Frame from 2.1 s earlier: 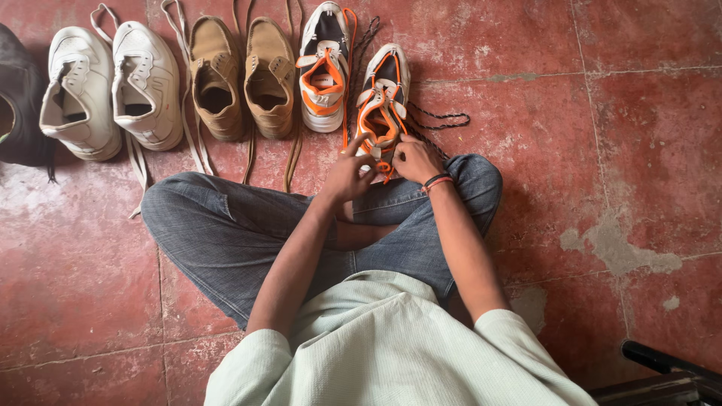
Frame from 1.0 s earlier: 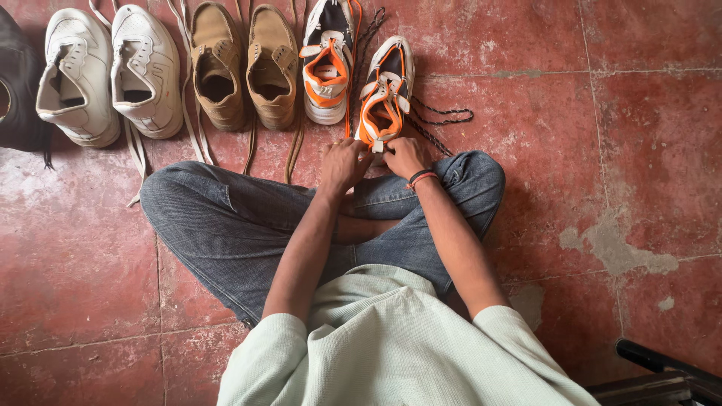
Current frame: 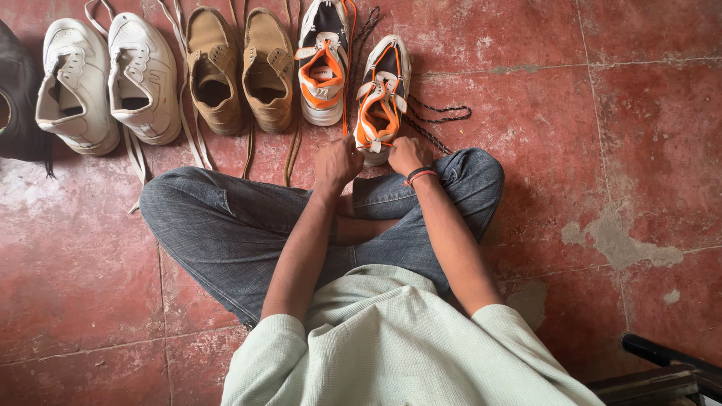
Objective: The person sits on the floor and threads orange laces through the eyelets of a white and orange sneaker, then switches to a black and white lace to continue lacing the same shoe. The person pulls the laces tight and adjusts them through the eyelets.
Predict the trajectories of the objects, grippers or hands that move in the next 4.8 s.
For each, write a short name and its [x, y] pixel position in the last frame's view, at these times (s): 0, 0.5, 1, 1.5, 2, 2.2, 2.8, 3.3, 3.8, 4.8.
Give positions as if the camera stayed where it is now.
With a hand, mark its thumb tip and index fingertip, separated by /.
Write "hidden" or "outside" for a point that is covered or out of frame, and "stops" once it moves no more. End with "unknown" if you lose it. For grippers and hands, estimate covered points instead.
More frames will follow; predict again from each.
orange shoelace: [376, 141] [378, 161] [381, 165] [382, 163] [383, 161] [381, 165] [380, 169] [383, 166] [377, 160] [376, 159]
left hand: [355, 152]/[351, 150] [364, 171]/[359, 170] [374, 184]/[374, 183] [372, 179]/[376, 175] [379, 180]/[378, 165] [376, 176]/[374, 170] [371, 177]/[372, 170] [370, 170]/[364, 172] [373, 171]/[364, 174] [314, 154]/[311, 157]
right hand: [395, 148]/[396, 151] [385, 175]/[392, 179] [384, 190]/[384, 191] [387, 170]/[386, 166] [382, 171]/[382, 174] [383, 168]/[389, 164] [380, 177]/[381, 168] [380, 171]/[395, 136] [380, 176]/[375, 169] [420, 155]/[425, 160]

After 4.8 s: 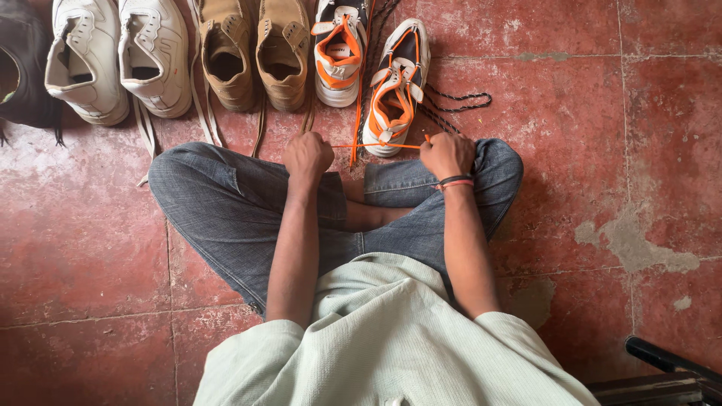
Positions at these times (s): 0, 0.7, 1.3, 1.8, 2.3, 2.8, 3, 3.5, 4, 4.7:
orange shoelace: [382, 144] [377, 143] [378, 138] [381, 138] [387, 127] [382, 131] [381, 130] [380, 144] stops
left hand: [320, 137]/[316, 140] [361, 151]/[355, 131] [368, 144]/[366, 142] [361, 139]/[355, 142] [377, 135]/[373, 147] [375, 138]/[375, 143] [376, 137]/[375, 139] [376, 154]/[371, 149] [370, 148]/[370, 144] [375, 148]/[371, 144]
right hand: [427, 141]/[432, 147] [409, 144]/[417, 130] [386, 147]/[392, 150] [399, 140]/[403, 144] [406, 121]/[395, 133] [384, 137]/[378, 135] [388, 133]/[396, 131] [389, 152]/[394, 155] [400, 150]/[400, 152] [389, 148]/[391, 146]

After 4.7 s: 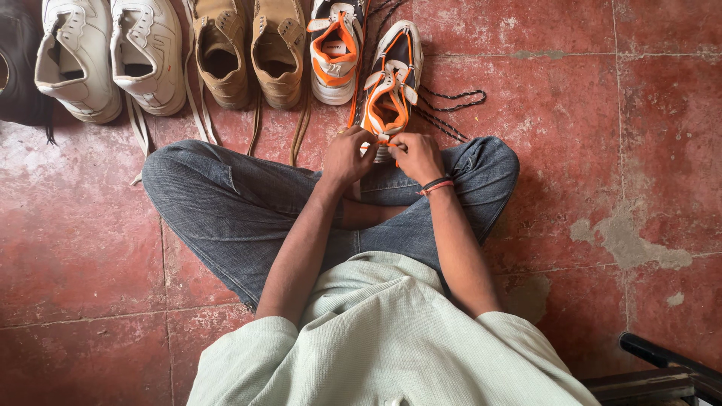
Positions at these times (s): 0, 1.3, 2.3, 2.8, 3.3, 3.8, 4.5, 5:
left hand: [377, 146]/[373, 141] [379, 131]/[386, 130] [373, 130]/[376, 132] [376, 152]/[372, 148] [367, 149]/[366, 145] [363, 141]/[364, 136] [378, 132]/[384, 140] [385, 139]/[385, 139]
right hand: [390, 145]/[393, 144] [390, 134]/[382, 129] [391, 138]/[394, 128] [390, 137]/[389, 134] [397, 130]/[399, 128] [396, 131]/[398, 129] [393, 136]/[392, 135] [394, 138]/[387, 131]

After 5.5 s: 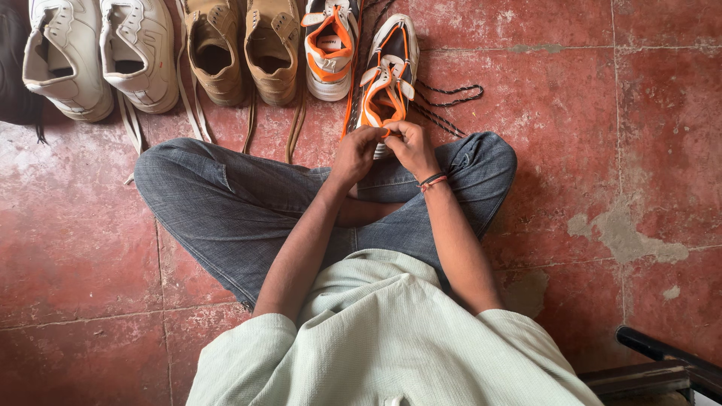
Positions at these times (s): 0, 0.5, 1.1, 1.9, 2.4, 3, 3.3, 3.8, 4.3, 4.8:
left hand: [378, 140]/[383, 132] [378, 135]/[378, 123] [378, 131]/[378, 132] [379, 134]/[374, 131] [379, 134]/[377, 132] [375, 129]/[373, 130] [373, 128]/[371, 128] [375, 130]/[372, 130] [365, 122]/[365, 123] [357, 118]/[356, 117]
right hand: [387, 137]/[380, 130] [381, 133]/[381, 129] [383, 130]/[382, 125] [389, 138]/[385, 129] [387, 143]/[387, 142] [380, 138]/[400, 132] [382, 139]/[397, 143] [379, 140]/[385, 143] [394, 150]/[397, 153] [397, 146]/[399, 148]

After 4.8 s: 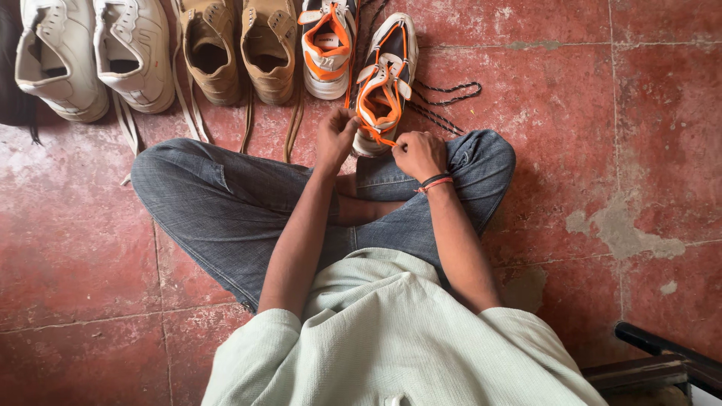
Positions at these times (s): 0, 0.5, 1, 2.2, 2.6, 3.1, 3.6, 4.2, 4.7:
white and orange sneaker: [386, 81] [386, 81] [394, 78] [393, 75] [385, 73] [392, 91] [417, 102] [411, 105] [403, 94]
orange shoelace: [378, 134] [382, 135] [380, 127] [398, 142] stops
black and white shoelace: [442, 101] [442, 101] [442, 101] [460, 101] [459, 106] [476, 104] [484, 106] [486, 109] [486, 103]
left hand: [358, 119]/[357, 118] [367, 125]/[361, 119] [380, 135]/[360, 109] [376, 142]/[376, 126] [368, 141]/[365, 125] [382, 153]/[383, 137] [391, 166]/[405, 155] [393, 170]/[394, 155] [404, 152]/[402, 134]
right hand: [397, 147]/[400, 149] [396, 136]/[404, 125] [391, 143]/[396, 113] [413, 122]/[415, 112] [401, 111]/[407, 99] [478, 128]/[482, 117] [462, 144]/[462, 135] [454, 143]/[460, 134] [451, 105]/[454, 104]

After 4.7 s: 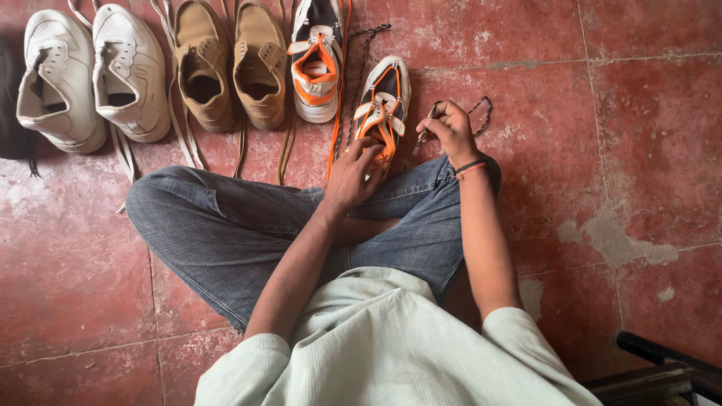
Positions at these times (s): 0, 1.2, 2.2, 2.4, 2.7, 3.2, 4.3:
black and white shoelace: [463, 115] [453, 131] [449, 112] [456, 108] [448, 96] [458, 97] [460, 98]
left hand: [386, 166]/[382, 149] [378, 170]/[378, 158] [379, 129]/[381, 122] [376, 107]/[374, 92] [386, 110]/[390, 94] [375, 105]/[379, 104] [389, 103]/[391, 91]
right hand: [430, 119]/[433, 117] [393, 159]/[389, 154] [393, 125]/[393, 123] [401, 87]/[402, 89] [403, 90]/[404, 90] stops

